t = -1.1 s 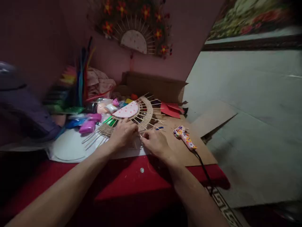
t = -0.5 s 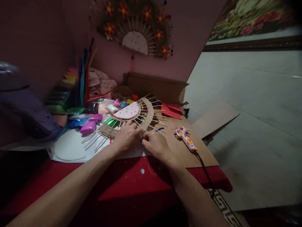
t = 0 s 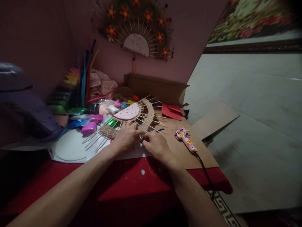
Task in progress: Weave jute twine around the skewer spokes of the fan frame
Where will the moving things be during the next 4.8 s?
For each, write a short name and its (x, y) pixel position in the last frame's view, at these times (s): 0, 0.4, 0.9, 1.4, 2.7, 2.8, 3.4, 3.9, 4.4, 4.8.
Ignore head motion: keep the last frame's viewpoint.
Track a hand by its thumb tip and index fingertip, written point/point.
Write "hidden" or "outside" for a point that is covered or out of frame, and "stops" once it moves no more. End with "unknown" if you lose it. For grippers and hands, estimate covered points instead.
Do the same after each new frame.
jute-woven skewer fan frame with pink dotted center: (134, 117) (134, 118) (133, 117) (134, 116) (138, 118) (134, 117) (132, 114) (129, 111) (133, 106) (137, 100)
left hand: (140, 135)/(145, 134) (139, 135)/(144, 132) (137, 131)/(139, 131) (137, 127)/(139, 131) (136, 110)/(136, 112) (125, 107)/(125, 109) unknown
right hand: (146, 141)/(143, 143) (145, 140)/(143, 143) (145, 139)/(144, 142) (147, 131)/(150, 133) unknown

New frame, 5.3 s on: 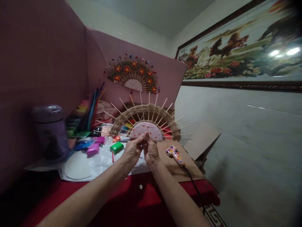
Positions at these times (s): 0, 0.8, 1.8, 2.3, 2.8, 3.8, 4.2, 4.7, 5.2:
jute-woven skewer fan frame with pink dotted center: (146, 125) (150, 138) (149, 138) (148, 138) (149, 138) (150, 138) stops
left hand: (144, 136)/(144, 135) (132, 122)/(135, 120) (128, 128)/(129, 129) (127, 128)/(126, 131) (124, 126)/(121, 131) (124, 129)/(123, 131) (127, 130)/(127, 131) (131, 132)/(130, 135) (131, 134)/(131, 136)
right hand: (148, 132)/(147, 131) (155, 133)/(154, 133) (155, 132)/(152, 132) (156, 132)/(153, 132) (156, 133)/(153, 132) (157, 132)/(155, 132) stops

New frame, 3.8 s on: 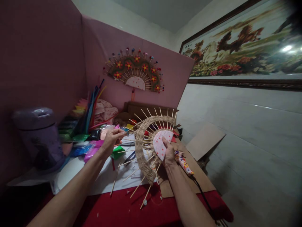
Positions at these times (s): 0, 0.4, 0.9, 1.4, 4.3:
jute-woven skewer fan frame with pink dotted center: (155, 143) (155, 143) (155, 143) (156, 142) (162, 141)
left hand: (126, 133)/(124, 135) (130, 135)/(129, 136) (133, 137)/(133, 140) (134, 139)/(134, 141) outside
right hand: (163, 137)/(159, 136) (162, 138)/(160, 136) (162, 138)/(160, 136) (164, 137)/(162, 136) (170, 138)/(168, 135)

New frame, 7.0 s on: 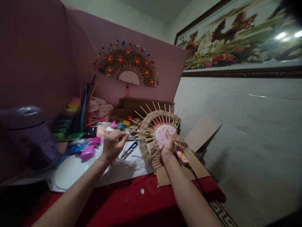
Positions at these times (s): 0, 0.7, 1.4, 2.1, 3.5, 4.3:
left hand: (129, 136)/(128, 137) (134, 143)/(134, 144) (128, 136)/(129, 136) (119, 130)/(118, 135) (136, 124)/(138, 124) (137, 128)/(137, 127)

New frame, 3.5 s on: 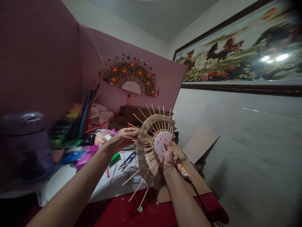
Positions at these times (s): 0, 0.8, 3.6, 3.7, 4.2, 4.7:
left hand: (138, 133)/(140, 133) (139, 138)/(138, 137) (140, 140)/(140, 140) (141, 140)/(139, 141) (146, 141)/(144, 142) (140, 142)/(138, 143)

